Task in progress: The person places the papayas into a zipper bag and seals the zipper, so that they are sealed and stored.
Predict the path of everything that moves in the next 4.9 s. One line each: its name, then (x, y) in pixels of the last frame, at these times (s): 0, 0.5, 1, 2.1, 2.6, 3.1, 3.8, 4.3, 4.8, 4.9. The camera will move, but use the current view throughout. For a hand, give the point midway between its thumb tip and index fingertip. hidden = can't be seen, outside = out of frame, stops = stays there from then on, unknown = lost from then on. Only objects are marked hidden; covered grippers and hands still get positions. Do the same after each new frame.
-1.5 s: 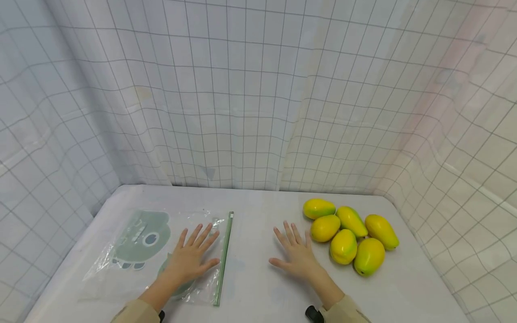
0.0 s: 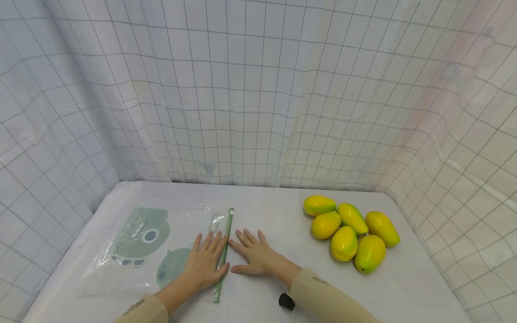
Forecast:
left hand: (220, 249) (217, 249) (216, 251) (214, 258) (208, 258) (205, 258) (198, 257) stops

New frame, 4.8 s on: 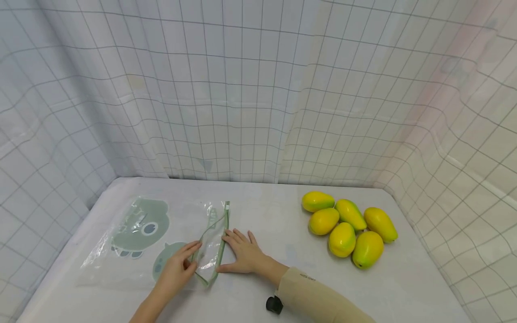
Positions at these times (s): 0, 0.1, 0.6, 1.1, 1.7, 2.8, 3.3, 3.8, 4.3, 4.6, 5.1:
clear zipper bag with green cartoon print: (156, 243) (156, 243) (161, 234) (167, 228) stops
left hand: (191, 252) (192, 254) (190, 257) (183, 260) (187, 259) stops

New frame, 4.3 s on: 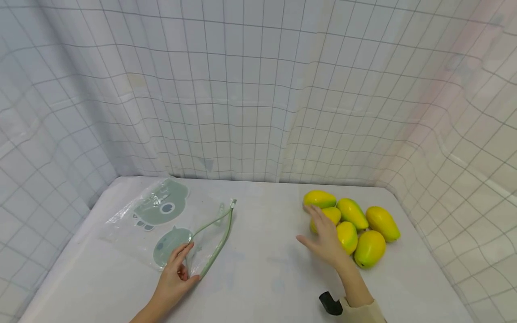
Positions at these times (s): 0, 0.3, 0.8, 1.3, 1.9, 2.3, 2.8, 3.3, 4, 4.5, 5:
yellow papaya: (370, 249) (370, 249) (370, 249) (370, 249) (369, 248) (371, 249) (371, 248) (373, 247) (375, 241) (358, 228) (324, 220)
right hand: (293, 222) (313, 222) (338, 229) (357, 237) (361, 244) (367, 249) (367, 250) (369, 251) (372, 245) (356, 232) (322, 225)

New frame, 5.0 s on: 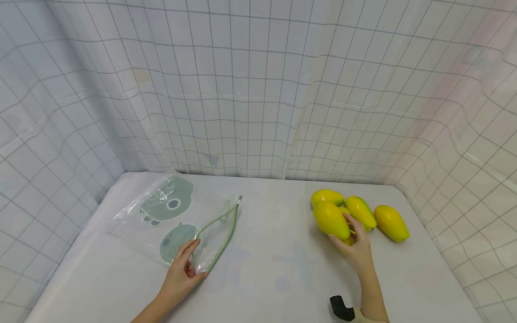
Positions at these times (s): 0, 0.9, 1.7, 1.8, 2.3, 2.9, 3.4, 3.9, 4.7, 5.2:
yellow papaya: (331, 220) (269, 222) (234, 230) (231, 231) (226, 226) (224, 224) (221, 223) (216, 221) (209, 216) (208, 216)
right hand: (328, 224) (267, 225) (232, 231) (229, 231) (221, 227) (223, 228) (224, 228) (221, 226) (214, 221) (216, 222)

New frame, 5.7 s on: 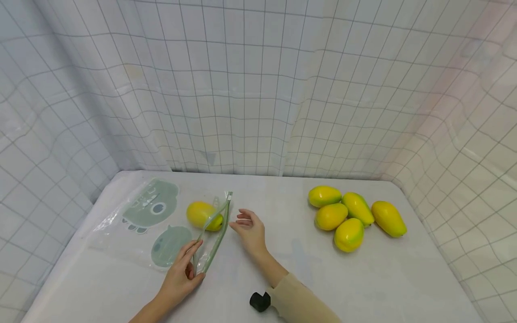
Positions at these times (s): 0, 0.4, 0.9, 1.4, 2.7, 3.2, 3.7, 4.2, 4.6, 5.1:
right hand: (227, 217) (244, 213) (278, 209) (321, 206) (345, 233) (342, 235) (347, 236) (348, 236) stops

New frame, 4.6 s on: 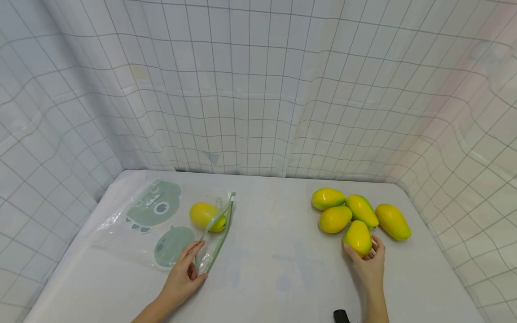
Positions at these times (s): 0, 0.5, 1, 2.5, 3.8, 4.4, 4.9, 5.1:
yellow papaya: (208, 217) (208, 217) (208, 217) (208, 217) (205, 214) (200, 209) (197, 205) (195, 205)
yellow papaya: (358, 239) (358, 239) (360, 238) (285, 228) (230, 240) (224, 234) (220, 230) (218, 229)
right hand: (353, 239) (354, 241) (357, 241) (283, 233) (229, 241) (222, 233) (221, 231) (220, 229)

